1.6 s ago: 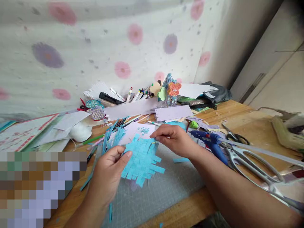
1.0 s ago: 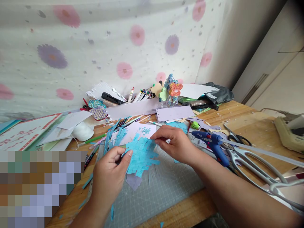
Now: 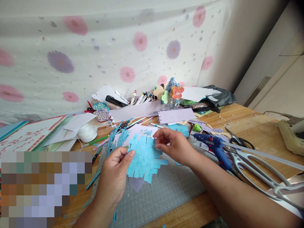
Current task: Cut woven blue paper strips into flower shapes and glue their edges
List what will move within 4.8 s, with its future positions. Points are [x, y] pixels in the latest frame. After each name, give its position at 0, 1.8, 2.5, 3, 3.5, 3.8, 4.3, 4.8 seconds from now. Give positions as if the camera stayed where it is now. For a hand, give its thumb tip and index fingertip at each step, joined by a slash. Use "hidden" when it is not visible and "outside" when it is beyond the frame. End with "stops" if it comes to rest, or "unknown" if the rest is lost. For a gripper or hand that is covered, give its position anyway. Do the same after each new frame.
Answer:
woven blue paper piece: [144, 158] [142, 161] [149, 165] [150, 171] [149, 171] [146, 160] [143, 157] [143, 154]
left hand: [135, 151]/[131, 158] [131, 149]/[131, 152] [141, 155]/[140, 160] [141, 155]/[140, 165] [139, 153]/[139, 150] [141, 154]/[140, 148] [137, 150]/[137, 144] [136, 149]/[135, 143]
right hand: [157, 146]/[154, 140] [154, 153]/[150, 140] [154, 143]/[149, 134] [156, 146]/[153, 148] [153, 151]/[153, 147] [155, 142]/[157, 139] [157, 144]/[156, 137] [226, 162]/[234, 155]

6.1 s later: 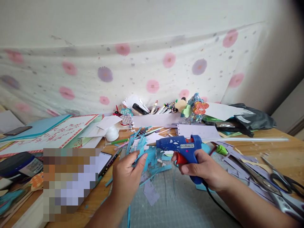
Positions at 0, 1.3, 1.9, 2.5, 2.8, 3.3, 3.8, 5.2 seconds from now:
woven blue paper piece: [148, 158] [146, 156] [147, 155] [157, 160] [164, 165] [164, 167] [162, 167] [145, 150]
blue hot glue gun: [183, 147] [179, 154] [179, 157] [193, 137] [191, 137] [188, 138] [185, 140] [185, 155]
left hand: [146, 155]/[144, 165] [140, 154]/[144, 154] [142, 154]/[143, 158] [150, 154]/[150, 149] [157, 157]/[156, 152] [156, 157]/[155, 152] [156, 156]/[153, 154] [139, 154]/[140, 146]
right hand: [181, 171]/[174, 162] [177, 173]/[179, 172] [177, 171]/[178, 174] [179, 147]/[179, 147] [176, 148]/[177, 146] [176, 150]/[175, 144] [174, 152]/[172, 144] [180, 172]/[174, 165]

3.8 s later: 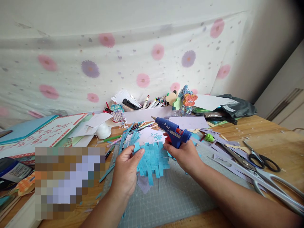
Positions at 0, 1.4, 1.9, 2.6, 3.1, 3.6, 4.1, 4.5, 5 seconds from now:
woven blue paper piece: [152, 159] [134, 144] [136, 144] [137, 145] [148, 152] [151, 161] [151, 163] [155, 162] [155, 163]
blue hot glue gun: [173, 131] [173, 145] [174, 145] [172, 146] [183, 128] [171, 136] [172, 133] [175, 132] [175, 132]
left hand: [146, 149]/[144, 147] [129, 148]/[128, 140] [125, 152]/[132, 143] [123, 153]/[133, 144] [140, 148]/[139, 144] [144, 150]/[141, 146] [147, 151]/[143, 156] [154, 155]/[151, 148] [153, 154]/[151, 147]
right hand: [164, 144]/[163, 137] [168, 161]/[163, 155] [171, 160]/[169, 158] [172, 160]/[171, 161] [167, 141]/[169, 134] [159, 152]/[160, 140] [161, 147]/[162, 139] [163, 147]/[164, 135] [164, 146]/[163, 137]

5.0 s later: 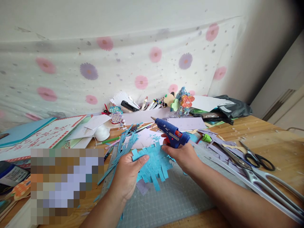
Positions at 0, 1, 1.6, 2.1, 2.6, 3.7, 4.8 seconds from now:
woven blue paper piece: [153, 164] [133, 151] [134, 151] [141, 153] [153, 164] [137, 147] [136, 149]
blue hot glue gun: [172, 133] [167, 151] [164, 152] [179, 142] [174, 132] [177, 139] hidden
left hand: [151, 155]/[149, 148] [127, 149]/[129, 142] [128, 147]/[130, 144] [135, 148]/[133, 148] [149, 153]/[147, 151] [131, 150]/[134, 146] [128, 151]/[135, 148]
right hand: [162, 147]/[161, 139] [162, 168]/[161, 163] [161, 165]/[165, 168] [162, 150]/[165, 146] [160, 145]/[163, 136] [168, 150]/[165, 150] unknown

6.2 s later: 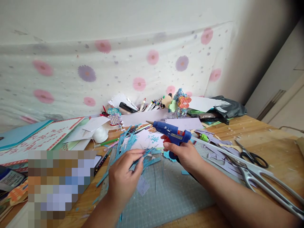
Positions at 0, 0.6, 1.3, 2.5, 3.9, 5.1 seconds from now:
woven blue paper piece: [145, 158] [135, 150] [138, 155] [151, 167] [150, 162] [148, 163]
blue hot glue gun: [172, 133] [168, 146] [165, 148] hidden [165, 138] [163, 139]
left hand: [140, 157]/[144, 156] [128, 153]/[133, 153] [131, 155]/[136, 159] [149, 159]/[146, 165] [144, 154]/[144, 148] [148, 156]/[148, 152]
right hand: [163, 144]/[163, 139] [166, 158]/[166, 157] [167, 157]/[171, 154] unknown

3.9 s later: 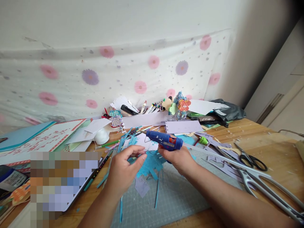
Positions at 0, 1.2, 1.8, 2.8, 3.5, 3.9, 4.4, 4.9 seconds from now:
woven blue paper piece: [150, 163] [149, 164] [141, 157] [135, 159] [148, 163] [150, 166] [151, 169] [151, 170]
blue hot glue gun: [165, 140] [164, 141] [166, 143] [164, 150] [166, 142] [166, 141] [163, 142] [162, 144]
left hand: [144, 155]/[144, 149] [148, 157]/[148, 153] [135, 150]/[137, 150] [131, 149]/[133, 147] [141, 150]/[139, 153] [142, 151]/[141, 150] [142, 151]/[141, 152] [143, 154]/[141, 156]
right hand: [159, 146]/[162, 142] [157, 148]/[160, 143] [160, 153]/[162, 149] [163, 157]/[168, 158] [158, 150]/[161, 143] [159, 151]/[163, 145] [158, 153]/[162, 147] [158, 155]/[161, 149]

